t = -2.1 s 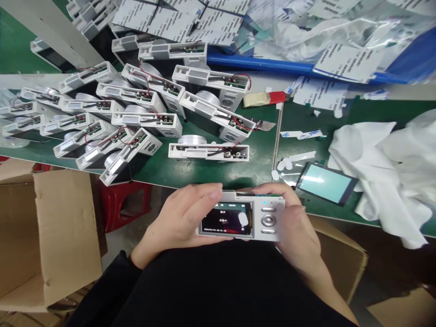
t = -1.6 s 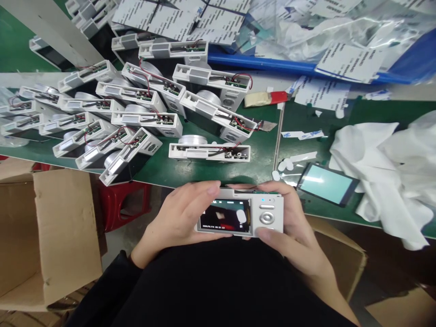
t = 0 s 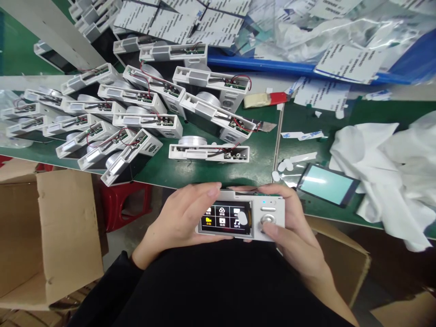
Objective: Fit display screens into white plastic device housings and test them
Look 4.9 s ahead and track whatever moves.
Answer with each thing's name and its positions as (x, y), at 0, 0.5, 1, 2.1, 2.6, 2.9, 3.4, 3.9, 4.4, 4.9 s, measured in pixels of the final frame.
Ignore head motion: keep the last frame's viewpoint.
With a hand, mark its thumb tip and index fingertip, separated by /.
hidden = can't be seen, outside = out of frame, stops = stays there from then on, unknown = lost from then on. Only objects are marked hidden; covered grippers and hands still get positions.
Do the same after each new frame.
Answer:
white camera with oval sticker on screen: (241, 216) (242, 215) (241, 215) (243, 215) (244, 214) (243, 214) (243, 214) (240, 216) (234, 211) (234, 208)
left hand: (231, 234)/(221, 185) (232, 233)/(228, 188) (232, 233)/(227, 186) (233, 234)/(230, 188) (233, 230)/(226, 199) (233, 231)/(228, 196) (234, 233)/(226, 193) (229, 230)/(234, 210) (228, 223)/(239, 215) (227, 216)/(232, 215)
right hand: (260, 217)/(255, 193) (256, 209)/(258, 193) (255, 211)/(257, 193) (258, 215)/(259, 191) (259, 215)/(266, 180) (260, 213)/(263, 180) (259, 215)/(263, 179) (257, 217)/(250, 178) (253, 208)/(250, 177) (254, 208)/(252, 173)

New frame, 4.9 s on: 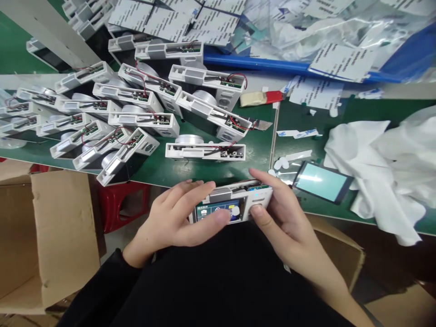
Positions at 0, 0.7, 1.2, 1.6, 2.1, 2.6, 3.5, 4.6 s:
white camera with oval sticker on screen: (232, 206) (236, 208) (236, 206) (237, 210) stops
left hand: (225, 215)/(229, 213) (228, 235)/(202, 197) (224, 224)/(210, 189) (226, 226)/(208, 190) (230, 227)/(212, 197) (230, 227)/(216, 196) (228, 225)/(214, 190) (229, 227)/(210, 184)
right hand: (251, 206)/(249, 171) (250, 210)/(253, 171) (250, 205)/(256, 173) (253, 211)/(262, 170) (255, 209)/(262, 174) (258, 209)/(263, 177) (253, 206)/(256, 175) (263, 207)/(258, 174)

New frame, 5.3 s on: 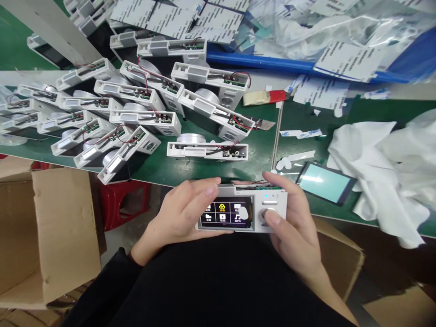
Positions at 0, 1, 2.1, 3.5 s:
left hand: (230, 227)/(216, 186) (230, 226)/(214, 179) (232, 226)/(230, 184) (231, 222)/(225, 179)

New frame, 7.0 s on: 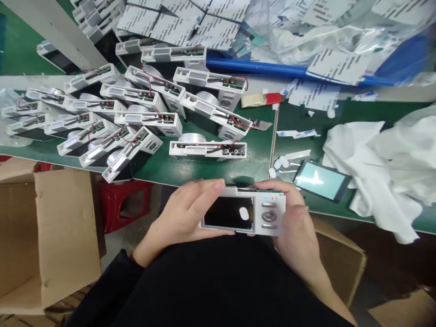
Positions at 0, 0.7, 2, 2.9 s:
white camera with oval sticker on screen: (243, 212) (233, 190) (231, 187) (224, 195)
left hand: (234, 232)/(228, 180) (228, 207)/(225, 185) (227, 200)/(225, 183) (212, 155)/(215, 137)
right hand: (292, 203)/(252, 187) (238, 187)/(240, 183) (244, 175)/(242, 185) (236, 151)/(234, 139)

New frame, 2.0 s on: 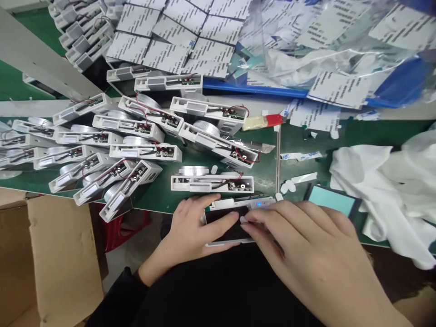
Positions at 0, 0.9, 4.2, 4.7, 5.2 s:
white camera housing with exposed wires: (212, 183) (219, 187) (195, 189) (196, 188) (186, 196)
left hand: (237, 235)/(233, 214) (219, 194)/(221, 176) (196, 202)/(195, 175) (199, 200)/(197, 176) (169, 201)/(177, 179)
right hand: (255, 215)/(253, 222) (246, 190)/(242, 178) (196, 193)/(202, 180) (194, 190)/(201, 180) (227, 163)/(239, 132)

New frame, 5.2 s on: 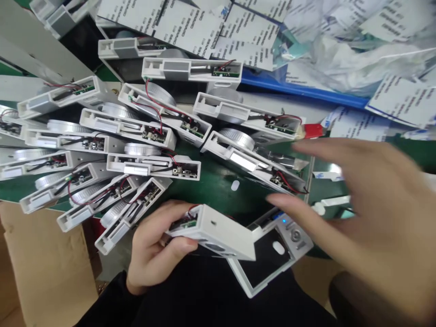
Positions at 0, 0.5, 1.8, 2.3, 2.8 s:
left hand: (189, 239)/(199, 209) (190, 238)/(199, 207) (192, 218)/(198, 198) (188, 220)/(194, 200) (187, 220)/(194, 201)
right hand: (272, 196)/(283, 149) (252, 171)/(259, 155) (254, 176)/(258, 152) (258, 176)/(261, 151) (266, 177)/(265, 154)

